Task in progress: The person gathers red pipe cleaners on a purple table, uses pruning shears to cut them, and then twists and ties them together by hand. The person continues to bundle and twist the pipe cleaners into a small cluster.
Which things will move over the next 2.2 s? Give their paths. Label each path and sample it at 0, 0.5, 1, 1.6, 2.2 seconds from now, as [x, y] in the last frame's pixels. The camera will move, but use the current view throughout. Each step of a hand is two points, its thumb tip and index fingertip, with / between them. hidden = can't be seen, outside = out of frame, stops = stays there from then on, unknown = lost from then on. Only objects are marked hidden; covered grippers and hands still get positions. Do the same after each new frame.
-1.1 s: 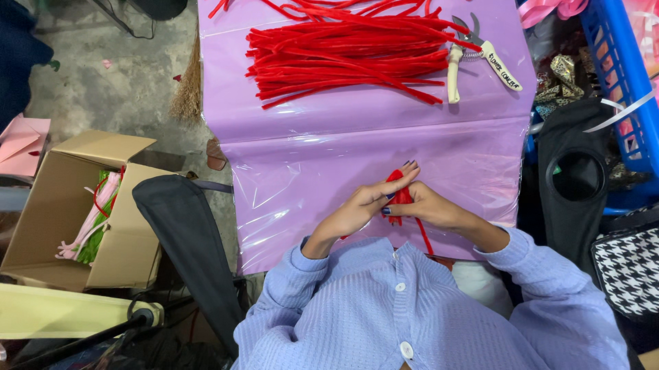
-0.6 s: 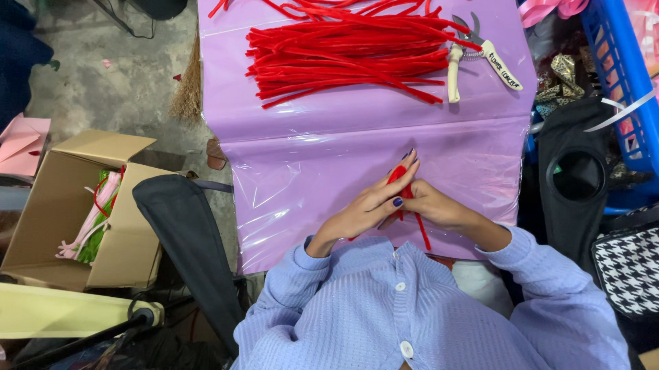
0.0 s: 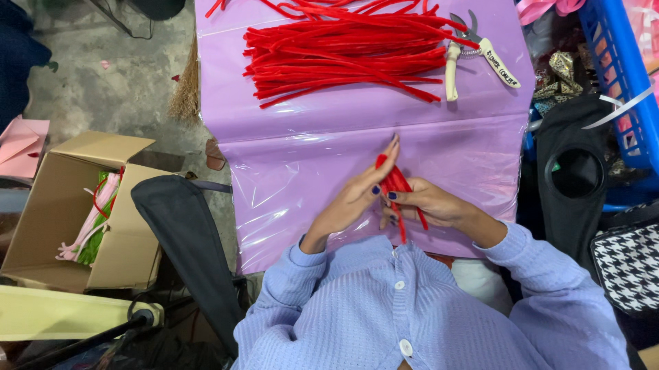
small folded red pipe cleaner cluster: [393, 182] [390, 218] [409, 200] [406, 176] [412, 192]
left hand: [383, 186]/[401, 148] [373, 222]/[375, 229] [394, 217]/[398, 223] [412, 204]/[417, 195] [419, 220]/[431, 211]
right hand: [385, 196]/[379, 206] [393, 229]/[404, 235] [409, 209]/[401, 202] [427, 186]/[430, 181] [425, 190]/[432, 188]

